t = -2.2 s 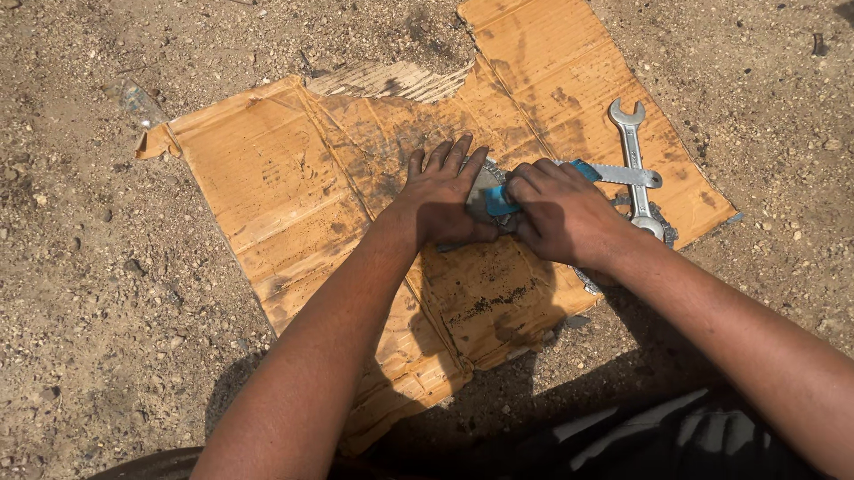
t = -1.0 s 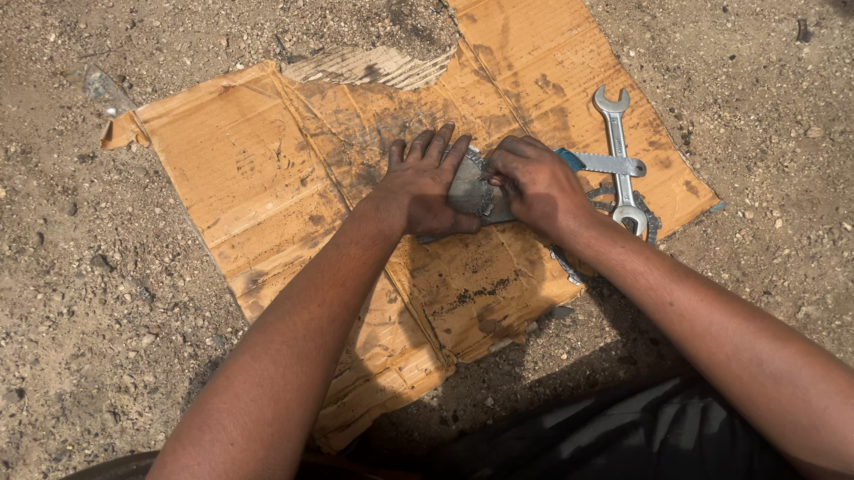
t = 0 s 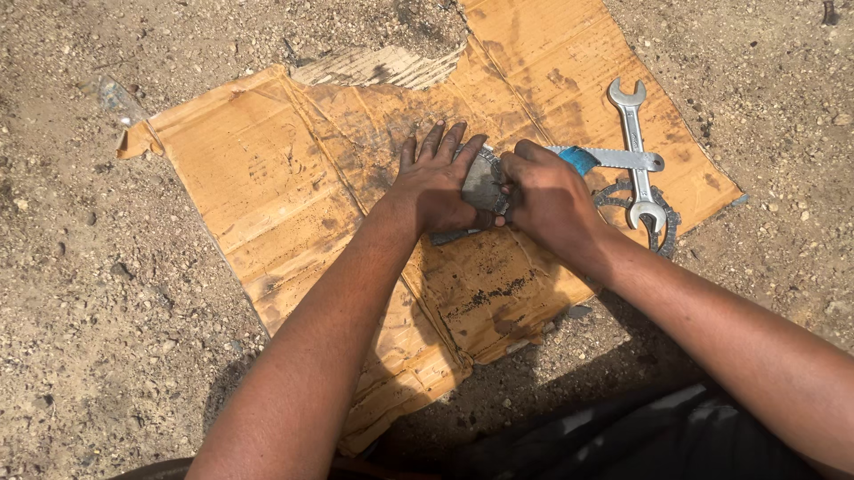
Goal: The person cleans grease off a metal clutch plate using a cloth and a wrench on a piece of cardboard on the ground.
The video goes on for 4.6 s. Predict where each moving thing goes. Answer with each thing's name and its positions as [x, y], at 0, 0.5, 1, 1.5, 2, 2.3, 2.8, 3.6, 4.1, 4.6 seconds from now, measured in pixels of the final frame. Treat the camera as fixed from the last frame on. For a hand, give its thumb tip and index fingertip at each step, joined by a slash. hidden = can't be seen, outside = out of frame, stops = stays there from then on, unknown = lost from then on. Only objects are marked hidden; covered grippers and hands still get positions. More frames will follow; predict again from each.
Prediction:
left hand: [501, 233]/[478, 135] [505, 230]/[472, 135] [503, 236]/[474, 142] [501, 234]/[476, 140] [502, 235]/[475, 139] [509, 236]/[475, 139] [517, 224]/[474, 134] [516, 222]/[480, 130] [512, 225]/[484, 129] [510, 224]/[485, 128]
right hand: [522, 196]/[507, 191] [523, 194]/[506, 187] [514, 179]/[507, 164] [521, 214]/[503, 192] [501, 213]/[513, 189] [514, 187]/[516, 177] [542, 208]/[499, 174] [550, 220]/[507, 180] [540, 202]/[511, 175] [546, 212]/[503, 185]

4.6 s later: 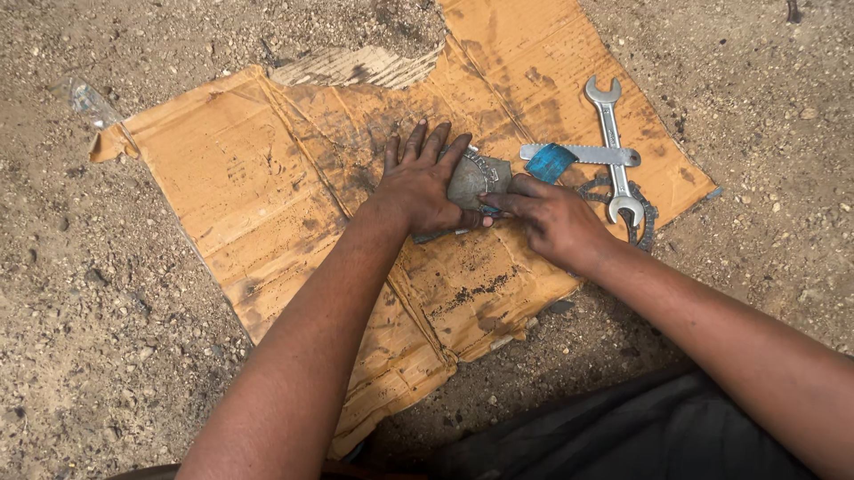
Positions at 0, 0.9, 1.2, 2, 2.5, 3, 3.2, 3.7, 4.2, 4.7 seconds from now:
silver open-end wrench: [614, 149] [614, 149] [614, 149] [614, 149] [614, 149] [614, 149] [607, 165] [649, 141] [545, 216] [554, 147]
folded blue and brown abrasive cloth: [490, 209] [490, 163] hidden hidden hidden [539, 100] stops
left hand: [490, 229]/[462, 134] [487, 229]/[461, 134] [485, 234]/[460, 139] [476, 243]/[462, 136] [473, 251]/[455, 147] [468, 247]/[449, 147] [470, 248]/[451, 147] [472, 246]/[453, 144] stops
right hand: [525, 216]/[481, 191] [516, 188]/[485, 163] [515, 201]/[484, 172] [508, 210]/[483, 192] [507, 209]/[488, 188] [599, 182]/[628, 183] [585, 208]/[627, 216] [638, 159]/[640, 158] [573, 202]/[589, 219] [557, 182]/[574, 217]

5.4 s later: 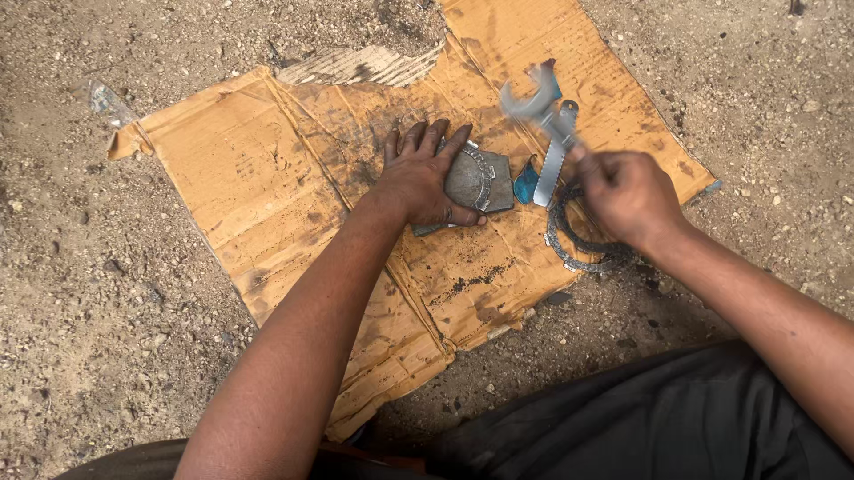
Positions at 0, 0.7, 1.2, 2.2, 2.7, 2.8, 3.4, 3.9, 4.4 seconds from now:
silver open-end wrench: [563, 133] [580, 110] [541, 169] [565, 161] [579, 199] [584, 155] [558, 193] [584, 133] [579, 182]
left hand: [477, 242]/[467, 135] [475, 236]/[461, 130] [474, 235]/[461, 128] [481, 231]/[460, 124] [479, 230]/[461, 123] [481, 229]/[461, 123] [482, 230]/[459, 127] [483, 229]/[460, 122] [480, 225]/[458, 118]
right hand: [559, 165]/[586, 209] [571, 128]/[588, 158] [533, 172]/[587, 197] [555, 172]/[581, 206] [548, 185]/[596, 207] [550, 162]/[581, 193] [547, 198]/[553, 211] [560, 194]/[557, 201] [565, 191]/[564, 172]

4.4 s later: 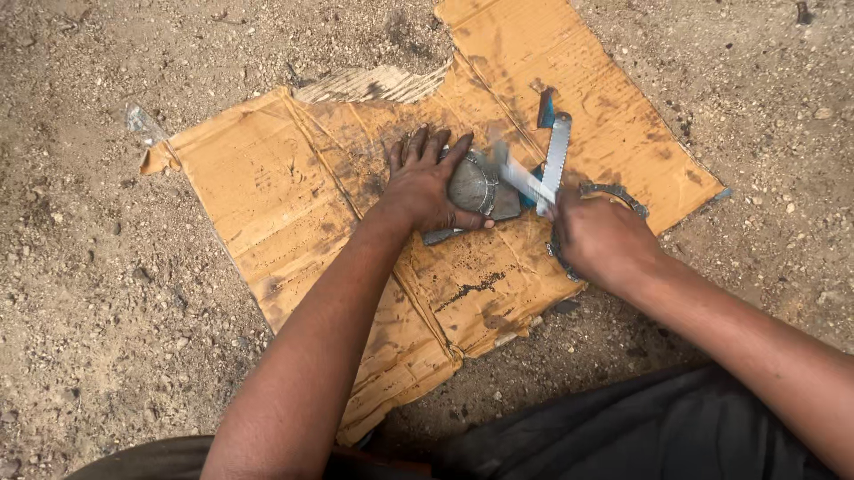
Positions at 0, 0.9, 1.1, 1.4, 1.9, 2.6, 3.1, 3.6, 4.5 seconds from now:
silver open-end wrench: [540, 193] [557, 140] [545, 195] [545, 209] [589, 129] [564, 177] [546, 203] [549, 191] [555, 164]
metal clutch plate ring: [460, 187] [460, 187] [460, 187] [460, 187] [460, 187] [467, 234] [474, 261] [459, 241] [447, 236]
left hand: [484, 233]/[464, 129] [488, 236]/[468, 130] [489, 237]/[468, 131] [491, 233]/[468, 133] [492, 233]/[467, 128] [488, 226]/[430, 160] [469, 256]/[462, 157] [461, 248]/[449, 153] [465, 243]/[456, 147]
right hand: [567, 200]/[566, 180] [558, 196]/[569, 207] [562, 196]/[573, 193] [562, 215]/[573, 216] [568, 190]/[580, 191] [573, 194]/[576, 196] [554, 207]/[559, 202] stops

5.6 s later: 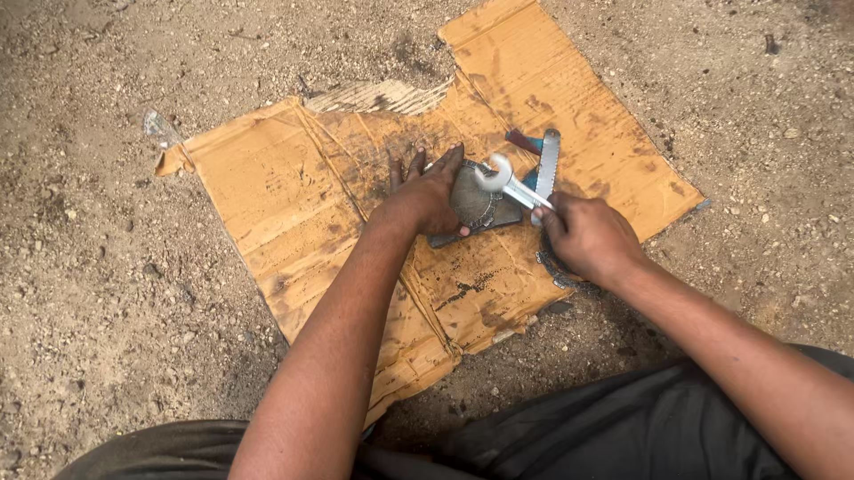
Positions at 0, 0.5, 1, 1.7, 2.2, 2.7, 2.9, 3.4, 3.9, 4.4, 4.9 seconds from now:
silver open-end wrench: [536, 203] [548, 225] [574, 135] [577, 145] [547, 158] [530, 195] [529, 204] [545, 158] [535, 214] [561, 158] [533, 209]
metal clutch plate ring: [460, 195] [466, 194] [471, 180] [463, 201] [456, 187] [455, 191] [456, 191] [460, 182] [460, 187] [464, 173] [459, 190]
left hand: [468, 228]/[462, 136] [467, 230]/[463, 137] [467, 235]/[465, 139] [464, 237]/[462, 150] [465, 220]/[443, 142] [462, 224]/[442, 146] [464, 223]/[441, 148] [471, 216]/[440, 145] [471, 215]/[441, 144] [459, 225]/[434, 148] [473, 224]/[437, 150]
right hand: [542, 203]/[555, 216] [543, 217]/[564, 228] [549, 168]/[561, 187] [576, 178]/[574, 173] [544, 176]/[549, 175] [540, 203]/[554, 215] [539, 191]/[556, 207] [546, 186]/[559, 207] [542, 213]/[554, 216] [549, 200]/[558, 200] [546, 209]/[558, 217]

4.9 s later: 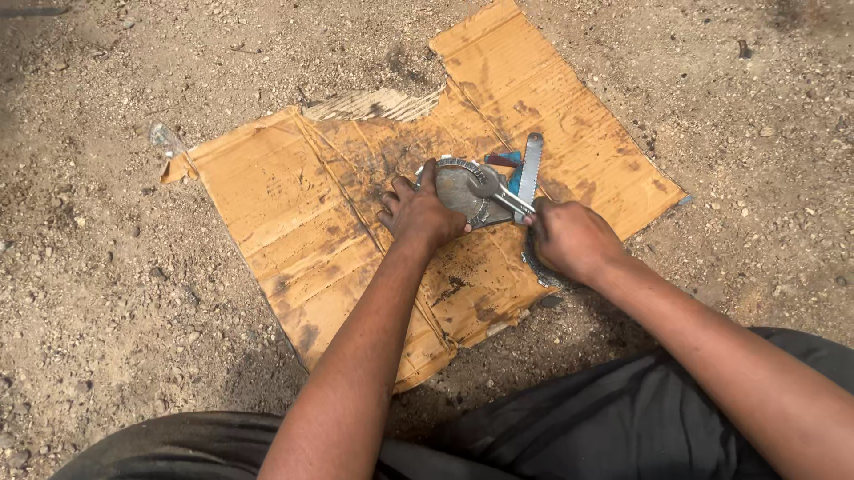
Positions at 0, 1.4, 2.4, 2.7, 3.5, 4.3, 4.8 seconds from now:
silver open-end wrench: [524, 209] [534, 215] [543, 167] [538, 168] [537, 182] [552, 155] [536, 184]
metal clutch plate ring: [454, 192] [466, 191] [458, 188] [459, 179] [457, 177] [461, 177] [462, 192]
left hand: [468, 225]/[432, 154] [466, 226]/[430, 155] [482, 214]/[404, 153] [489, 213]/[419, 146] [492, 208]/[414, 156] stops
right hand: [537, 209]/[548, 216] [545, 226]/[551, 220] [551, 181]/[564, 185] [538, 182]/[546, 188] [546, 187]/[559, 190] [550, 196]/[556, 194] [551, 187]/[558, 190]

